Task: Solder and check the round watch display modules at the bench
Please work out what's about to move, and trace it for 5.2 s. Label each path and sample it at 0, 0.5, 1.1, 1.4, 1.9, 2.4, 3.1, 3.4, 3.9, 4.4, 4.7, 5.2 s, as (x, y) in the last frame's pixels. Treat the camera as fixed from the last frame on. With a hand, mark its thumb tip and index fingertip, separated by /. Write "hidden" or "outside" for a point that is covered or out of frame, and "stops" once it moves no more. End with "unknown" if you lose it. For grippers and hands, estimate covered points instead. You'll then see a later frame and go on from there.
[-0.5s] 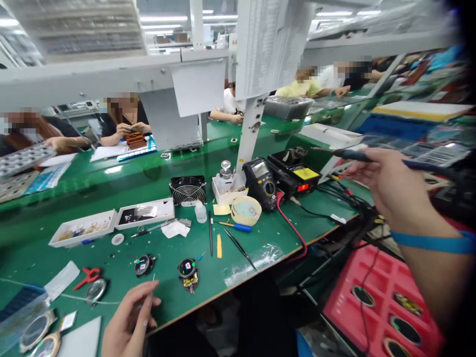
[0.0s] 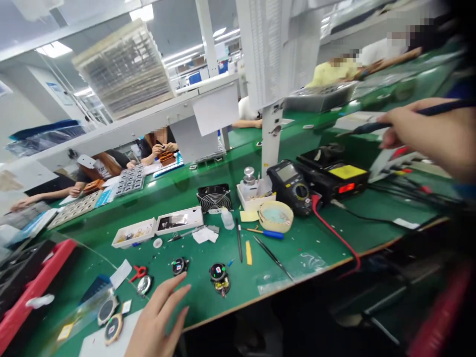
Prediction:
round watch display module: (219, 277) (222, 284) (213, 294) (217, 289) (175, 284) (227, 272) (245, 261) (247, 258) stops
left hand: (301, 305)/(312, 286) (325, 288)/(355, 268) (339, 294)/(349, 271) (341, 292)/(350, 269) (311, 235)/(308, 216) (315, 238)/(309, 220) (320, 239)/(316, 222) (321, 240)/(317, 223) (322, 241)/(317, 223) (322, 241)/(319, 225) stops

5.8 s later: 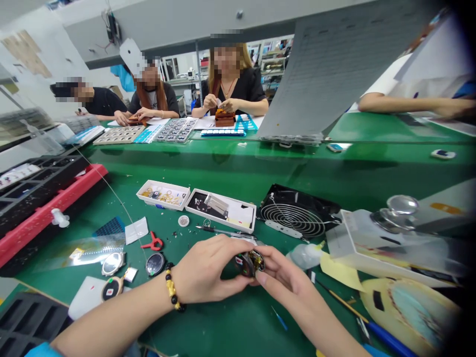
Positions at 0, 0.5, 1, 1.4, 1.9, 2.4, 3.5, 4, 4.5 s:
round watch display module: (249, 264) (231, 256) (225, 246) (227, 255) (231, 274) (232, 273) hidden hidden (289, 314)
left hand: (374, 277)/(379, 249) (369, 278)/(376, 242) (364, 271)/(373, 244) (367, 277)/(382, 248) stops
right hand: (378, 265)/(366, 251) (374, 256)/(362, 243) (382, 245)/(365, 240) (381, 244)/(362, 242) (370, 258)/(360, 244) (373, 254)/(361, 246) (407, 270)/(363, 271) (407, 273)/(366, 272) (403, 258)/(364, 253)

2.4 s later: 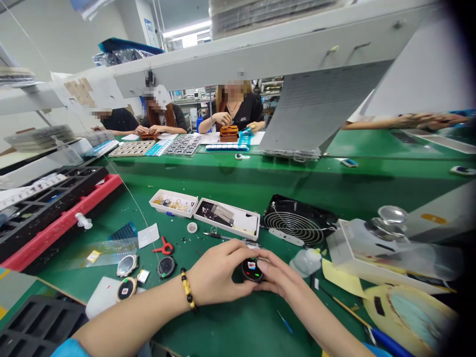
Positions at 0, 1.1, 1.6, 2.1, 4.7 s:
round watch display module: (252, 270) hidden hidden (306, 303) (278, 266)
right hand: (379, 256)/(368, 252) (408, 267)/(370, 272) (409, 271)/(373, 274) (405, 257)/(370, 257) (389, 268)/(380, 266)

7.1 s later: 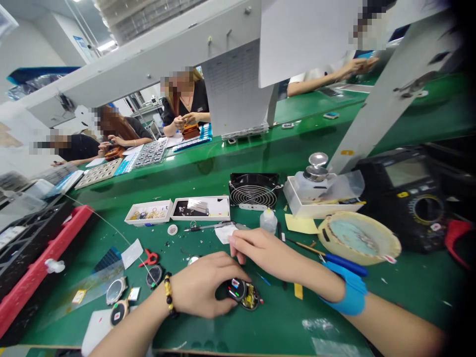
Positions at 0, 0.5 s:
round watch display module: (242, 293) (226, 282)
left hand: (353, 303)/(373, 286) (338, 286)/(369, 297)

